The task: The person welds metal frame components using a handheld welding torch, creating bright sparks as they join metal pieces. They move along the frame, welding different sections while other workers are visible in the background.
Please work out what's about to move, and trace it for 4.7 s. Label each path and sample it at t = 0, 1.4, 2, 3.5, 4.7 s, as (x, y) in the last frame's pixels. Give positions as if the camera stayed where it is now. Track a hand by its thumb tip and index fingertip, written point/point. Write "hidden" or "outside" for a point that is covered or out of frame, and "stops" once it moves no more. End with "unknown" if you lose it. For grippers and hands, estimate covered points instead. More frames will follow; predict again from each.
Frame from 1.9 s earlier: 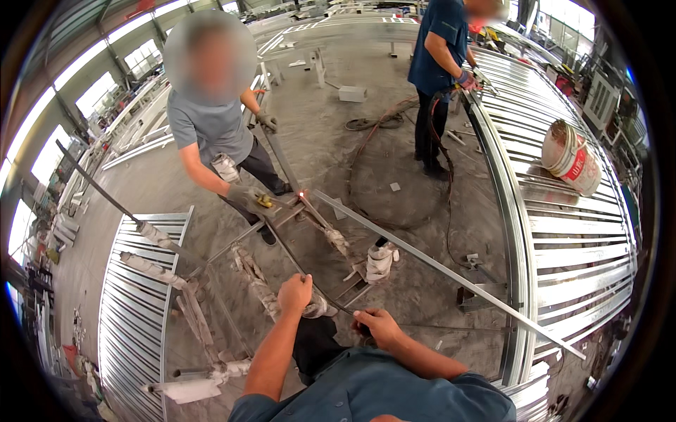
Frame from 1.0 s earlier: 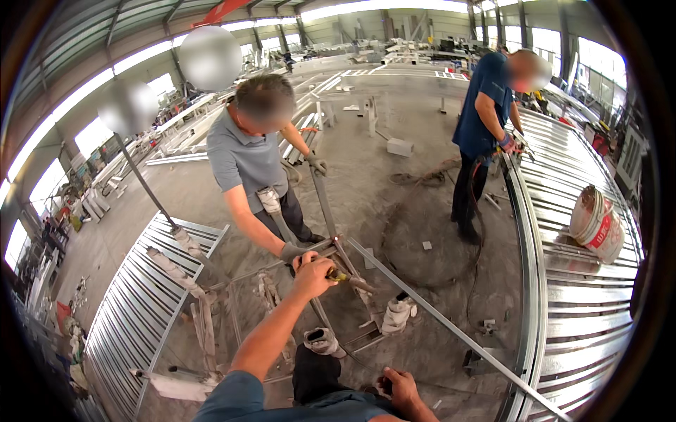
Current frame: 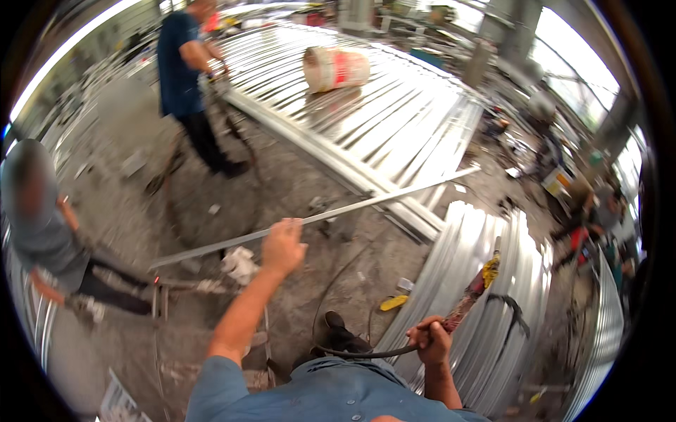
yellow-taped welding torch with black cable: (487, 274) (560, 291) (546, 265) hidden (602, 216)
long thin metal bar: (330, 214) (399, 301) (315, 352) hidden hidden
left hand: (306, 246)/(301, 222) (342, 363)/(339, 357) (296, 378)/(292, 368) (461, 303)/(464, 283) (461, 188)/(458, 186)
right hand: (438, 323)/(422, 327) (536, 308)/(528, 305) (526, 282)/(518, 280) (618, 286)/(616, 286) (602, 210)/(600, 207)

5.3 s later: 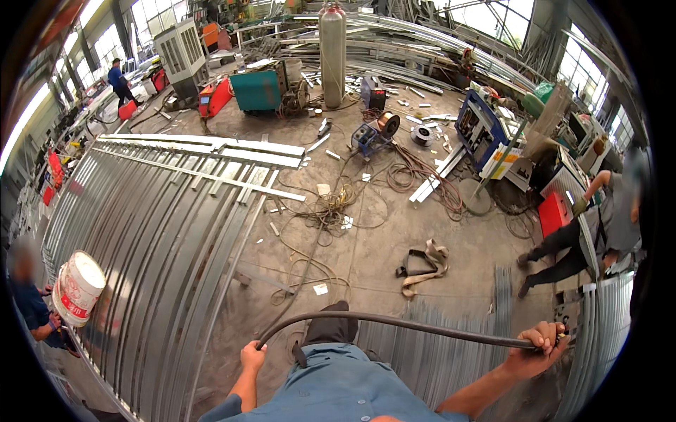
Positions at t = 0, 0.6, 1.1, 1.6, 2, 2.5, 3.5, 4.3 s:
yellow-taped welding torch with black cable: (563, 335) (515, 120) (406, 47) (337, 34) (268, 28) (228, 117) (269, 81) (239, 83)
left hand: (266, 345)/(260, 342) (332, 243)/(328, 246) (337, 191)/(334, 195) (315, 156)/(313, 161) (286, 148)/(282, 152) (233, 102)/(230, 113) (256, 86)/(265, 86) (228, 89)/(238, 88)
right hand: (564, 333)/(560, 329) (509, 116)/(500, 111) (406, 46)/(397, 45) (339, 31)/(333, 31) (266, 34)/(262, 38) (244, 102)/(239, 111) (215, 138)/(211, 145) (190, 161)/(189, 171)

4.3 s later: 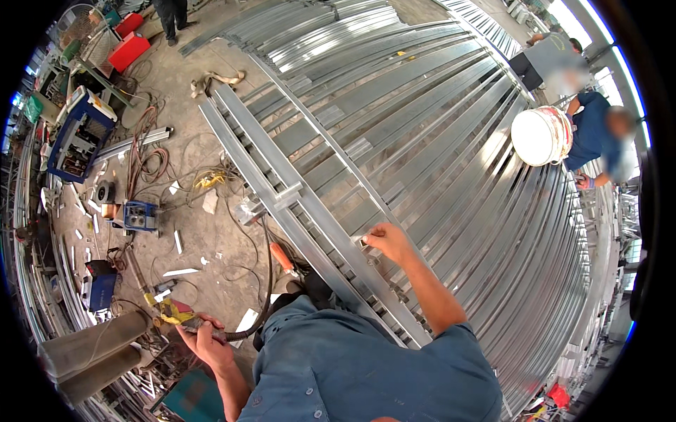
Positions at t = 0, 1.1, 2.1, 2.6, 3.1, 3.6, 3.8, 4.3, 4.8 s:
yellow-taped welding torch with black cable: (172, 312) (197, 330) (335, 290) (342, 281) (345, 279) (347, 277) (342, 278) (346, 279) (348, 279)
left hand: (205, 325)/(183, 307) (228, 337)/(183, 333) (330, 321)/(329, 292) (335, 315)/(337, 284) (338, 314)/(339, 282) (338, 314)/(345, 282) stops
right hand: (365, 237)/(371, 233) (357, 245)/(357, 245) (362, 244)/(364, 245) stops

